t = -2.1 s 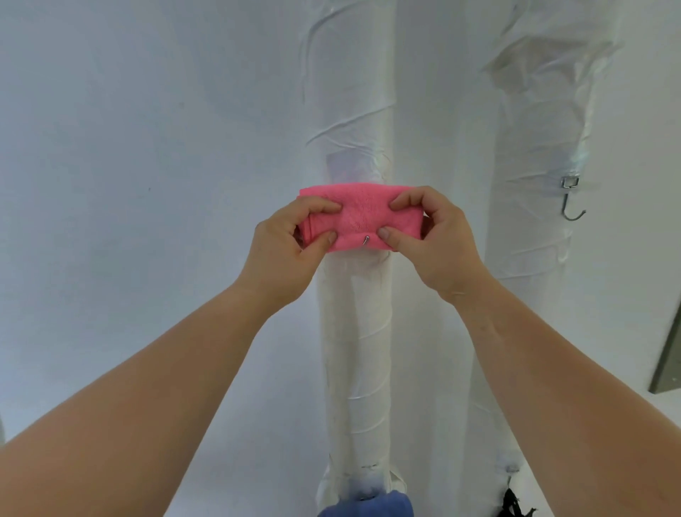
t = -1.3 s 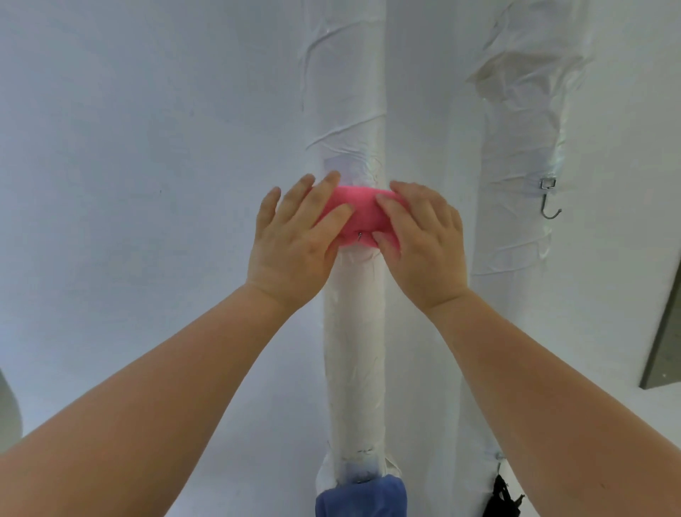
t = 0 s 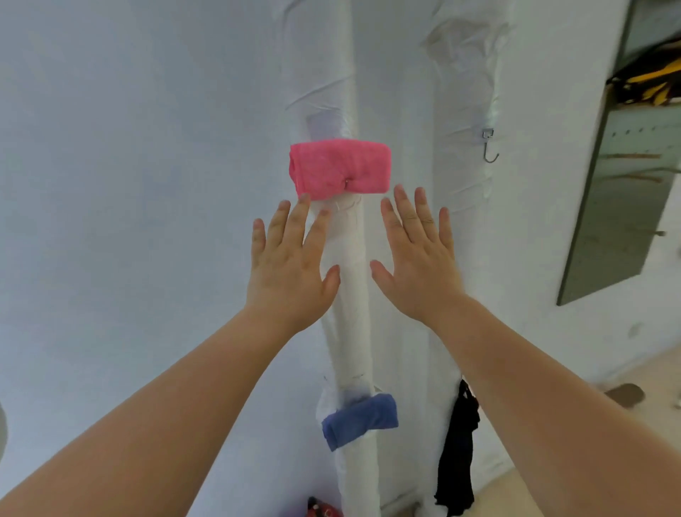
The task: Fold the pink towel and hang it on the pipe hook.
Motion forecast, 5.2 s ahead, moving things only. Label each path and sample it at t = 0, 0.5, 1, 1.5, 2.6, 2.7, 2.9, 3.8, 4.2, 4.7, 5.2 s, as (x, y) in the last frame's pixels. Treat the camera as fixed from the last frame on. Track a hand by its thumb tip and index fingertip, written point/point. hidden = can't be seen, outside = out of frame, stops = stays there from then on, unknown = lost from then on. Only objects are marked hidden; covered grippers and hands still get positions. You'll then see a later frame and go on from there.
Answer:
left hand: (337, 263)/(319, 205) outside/(410, 474) outside unknown
right hand: (375, 261)/(390, 201) outside unknown

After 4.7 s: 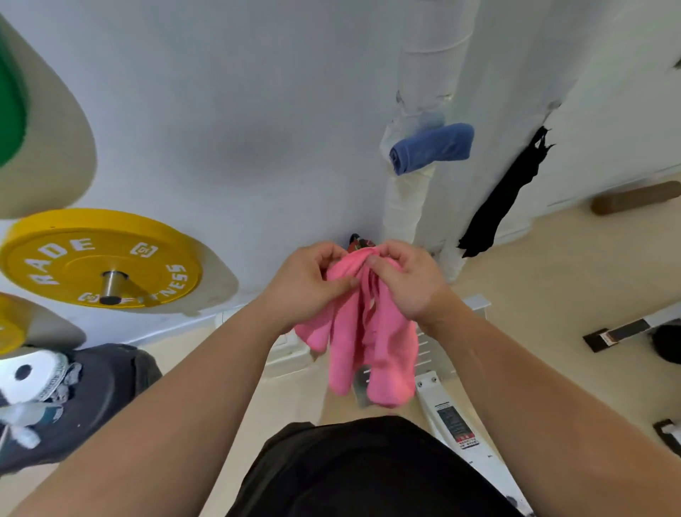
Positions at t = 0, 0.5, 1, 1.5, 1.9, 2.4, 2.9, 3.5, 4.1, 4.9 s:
pink towel: (364, 323) (402, 272) (388, 302) (390, 265) (387, 296) (404, 276) (387, 294) (371, 258) (366, 227) (401, 210)
left hand: (357, 278)/(351, 271) (354, 242)/(357, 241) (382, 243)/(394, 250) (366, 233)/(378, 241) (367, 228)/(378, 217) (394, 234)/(408, 221) (385, 238)/(395, 240) (340, 187)/(348, 189) (271, 160)/(278, 167) (294, 151)/(309, 157)
right hand: (371, 259)/(366, 267) (443, 240)/(441, 226) (407, 265)/(403, 253) (417, 248)/(412, 236) (417, 257)/(402, 237) (404, 234)/(415, 232) (393, 247)/(401, 244) (401, 273)/(416, 281) (457, 195)/(463, 205) (514, 147)/(518, 163)

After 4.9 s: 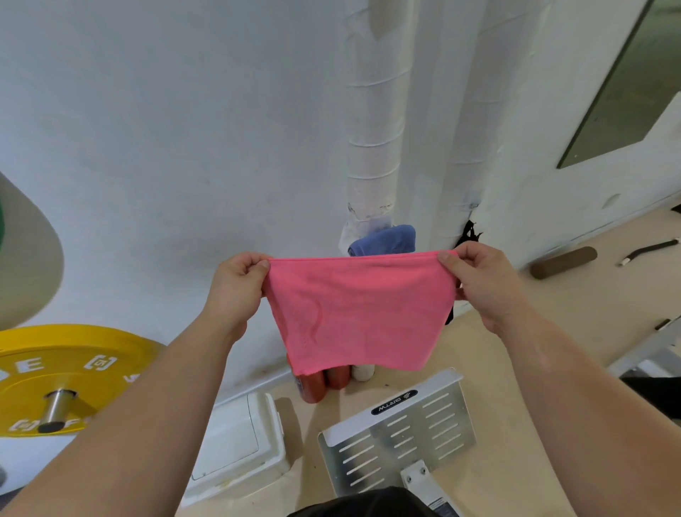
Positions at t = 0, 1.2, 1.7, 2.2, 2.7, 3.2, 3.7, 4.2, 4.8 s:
pink towel: (360, 310) (355, 366) (351, 358) (370, 328) (383, 341) (357, 334) (358, 345) (371, 336) (374, 362)
left hand: (262, 266)/(275, 269) (355, 303)/(364, 305) (334, 304)/(342, 299) (313, 308)/(328, 294) (367, 285)/(393, 266) (290, 279)/(315, 274) (284, 318)/(303, 301) (362, 324)/(373, 312) (339, 330)/(362, 286)
right hand: (441, 255)/(447, 267) (356, 315)/(362, 310) (372, 325)/(381, 318) (390, 291)/(409, 287) (379, 299)/(390, 264) (402, 364)/(391, 330) (408, 340)/(402, 321) (365, 325)/(382, 287) (368, 329)/(373, 290)

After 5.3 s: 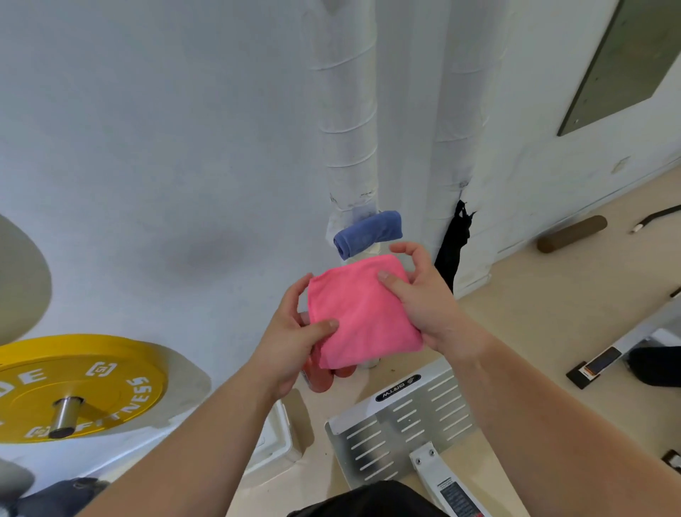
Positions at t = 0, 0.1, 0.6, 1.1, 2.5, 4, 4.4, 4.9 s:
pink towel: (363, 310) (365, 311) (354, 288) (286, 296) (532, 39) outside outside outside
left hand: (337, 324)/(314, 276) (331, 310)/(300, 263) (336, 316)/(318, 259) (271, 303)/(262, 288) (497, 63)/(525, 35) outside outside outside
right hand: (376, 270)/(387, 245) (382, 280)/(397, 243) (376, 308)/(368, 254) (311, 297)/(308, 279) (541, 53)/(547, 20) outside outside outside

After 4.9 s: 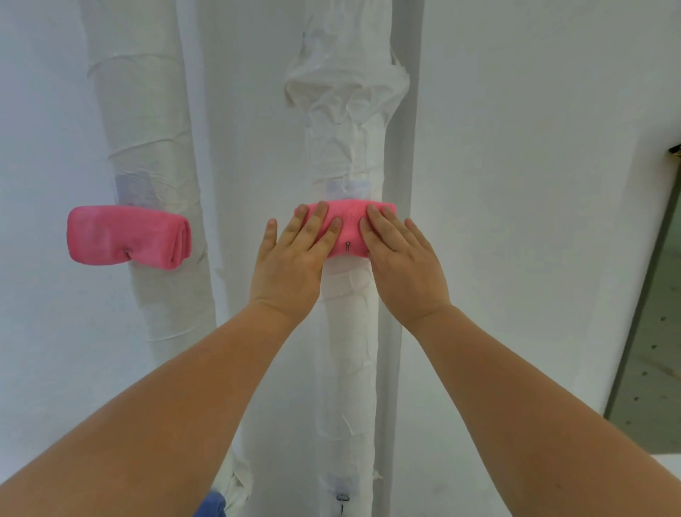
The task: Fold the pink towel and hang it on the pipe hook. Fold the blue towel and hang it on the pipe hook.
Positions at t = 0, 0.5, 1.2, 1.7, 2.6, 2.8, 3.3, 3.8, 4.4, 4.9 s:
left hand: (313, 255)/(331, 216) (286, 312)/(282, 257) (253, 341)/(250, 288) (118, 435)/(152, 396) outside unknown
right hand: (380, 251)/(370, 218) (350, 309)/(363, 260) (281, 347)/(304, 313) (157, 455)/(197, 420) unknown

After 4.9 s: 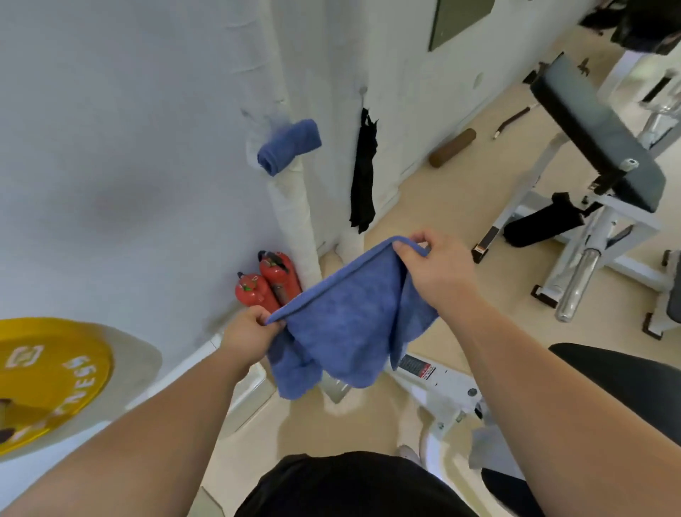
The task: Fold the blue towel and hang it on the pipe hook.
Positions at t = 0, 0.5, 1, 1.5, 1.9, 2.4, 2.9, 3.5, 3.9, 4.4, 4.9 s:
blue towel: (349, 318) (221, 368) (265, 303) (321, 284) (312, 268) (302, 282) (291, 267) (241, 263) (204, 248) (227, 257) (222, 227)
left hand: (281, 326)/(272, 331) (226, 330)/(222, 327) (218, 321)/(207, 330) (304, 249)/(312, 249) (296, 238)/(308, 230) (285, 232)/(296, 232) (272, 235)/(284, 220) (181, 200)/(196, 187) (171, 202)/(191, 193) (177, 183)/(190, 168) (144, 153)/(155, 136)
right hand: (399, 240)/(402, 247) (241, 318)/(231, 312) (303, 230)/(303, 240) (320, 231)/(316, 228) (302, 243)/(289, 220) (293, 225)/(300, 230) (283, 227)/(286, 229) (302, 278)/(308, 276) (280, 278)/(267, 249) (256, 315)/(254, 270) (287, 261)/(303, 262)

